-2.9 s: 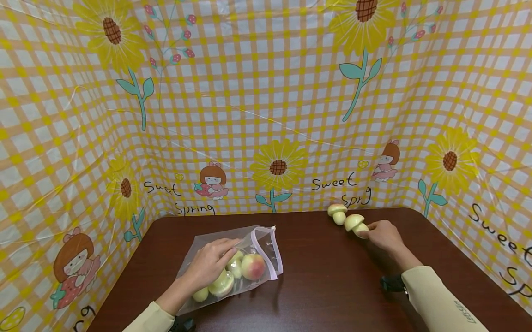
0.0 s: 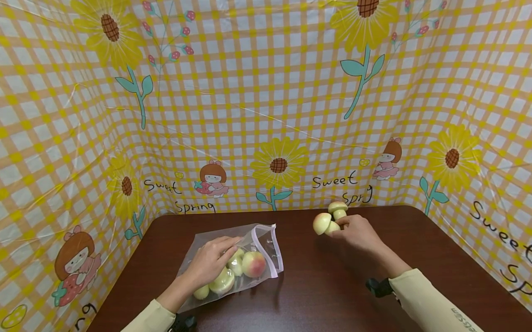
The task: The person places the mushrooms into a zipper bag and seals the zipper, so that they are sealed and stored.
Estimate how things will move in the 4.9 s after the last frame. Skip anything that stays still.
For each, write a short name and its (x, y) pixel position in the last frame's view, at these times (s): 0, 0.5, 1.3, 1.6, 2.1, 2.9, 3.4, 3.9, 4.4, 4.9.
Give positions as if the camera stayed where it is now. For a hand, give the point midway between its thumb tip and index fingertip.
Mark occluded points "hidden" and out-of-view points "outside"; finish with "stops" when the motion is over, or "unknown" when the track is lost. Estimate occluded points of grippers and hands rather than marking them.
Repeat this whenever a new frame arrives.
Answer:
pale yellow toy mushroom: (326, 225) (318, 228) (303, 236) (297, 238) (288, 245) (279, 254) (273, 257) (259, 258) (256, 260) (256, 260)
right hand: (342, 230) (336, 232) (324, 241) (318, 242) (309, 247) (300, 257) (296, 260) (283, 259) (281, 254) (296, 246)

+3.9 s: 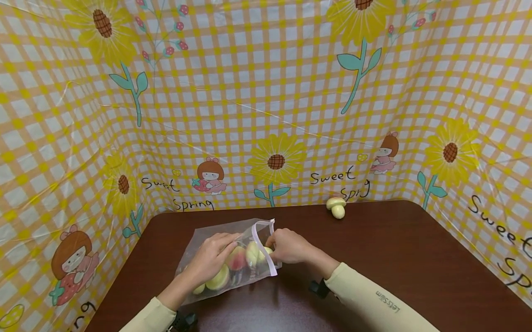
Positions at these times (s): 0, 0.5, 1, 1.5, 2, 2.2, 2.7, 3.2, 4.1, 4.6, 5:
right hand: (281, 255) (279, 251) (294, 242) (305, 233) (316, 221) (321, 217) (333, 209) (340, 205) (352, 206) (350, 211) (350, 213)

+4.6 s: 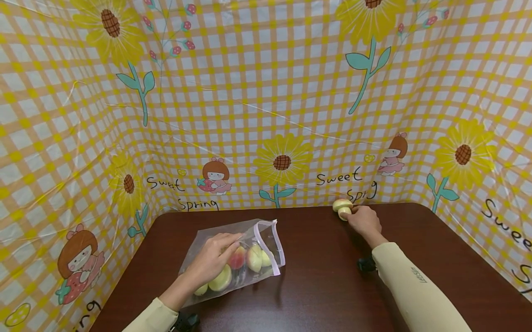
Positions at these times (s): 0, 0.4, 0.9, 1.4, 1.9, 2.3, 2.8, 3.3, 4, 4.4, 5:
pale yellow toy mushroom: (343, 208) (343, 209) (343, 209) (344, 209) (345, 210) (343, 209) (340, 210) (337, 209) (331, 209) (327, 209) (320, 213)
right hand: (357, 213) (357, 215) (358, 218) (359, 220) (361, 221) (359, 220) (357, 219) (354, 218) (349, 215) (345, 215) (340, 218)

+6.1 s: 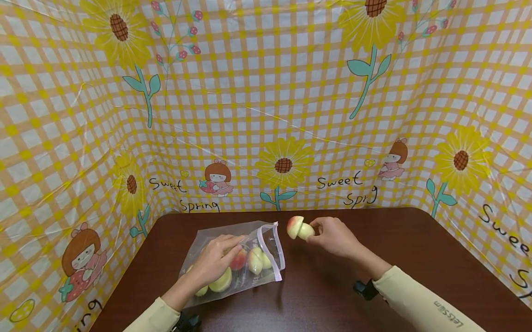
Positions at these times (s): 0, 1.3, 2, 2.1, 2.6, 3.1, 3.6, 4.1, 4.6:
pale yellow toy mushroom: (299, 229) (281, 250) (261, 251) (260, 250) (263, 255) stops
left hand: (260, 239) (261, 240) (262, 239) (261, 239) (262, 240) (264, 243) (268, 246) (272, 251) (275, 254)
right hand: (321, 233) (304, 252) (282, 254) (281, 253) (289, 253) (303, 251) (307, 250) stops

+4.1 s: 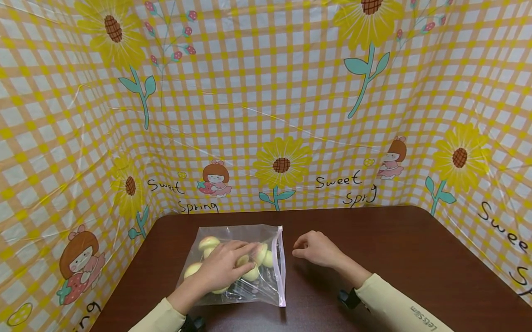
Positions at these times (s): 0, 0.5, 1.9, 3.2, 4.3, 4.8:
left hand: (271, 251) (273, 255) (281, 245) (287, 221) (286, 230) (287, 227)
right hand: (307, 250) (309, 249) (305, 231) (300, 233) stops

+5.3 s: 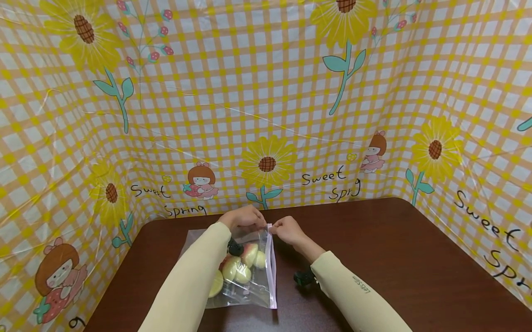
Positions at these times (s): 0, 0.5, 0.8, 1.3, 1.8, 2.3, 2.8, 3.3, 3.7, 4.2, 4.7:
clear zipper bag of mushrooms: (226, 267) (227, 267) (227, 266) (229, 262) (230, 259) (230, 259) (228, 257) (230, 256) (231, 255) (233, 254) (234, 258)
left hand: (279, 224) (280, 224) (279, 223) (277, 218) (276, 214) (275, 212) (271, 208) (275, 206) (274, 206) (276, 206) (282, 212)
right hand: (286, 231) (288, 231) (287, 232) (284, 238) (285, 241) (286, 243) (288, 253) (294, 265) (297, 279) (297, 290) (298, 297)

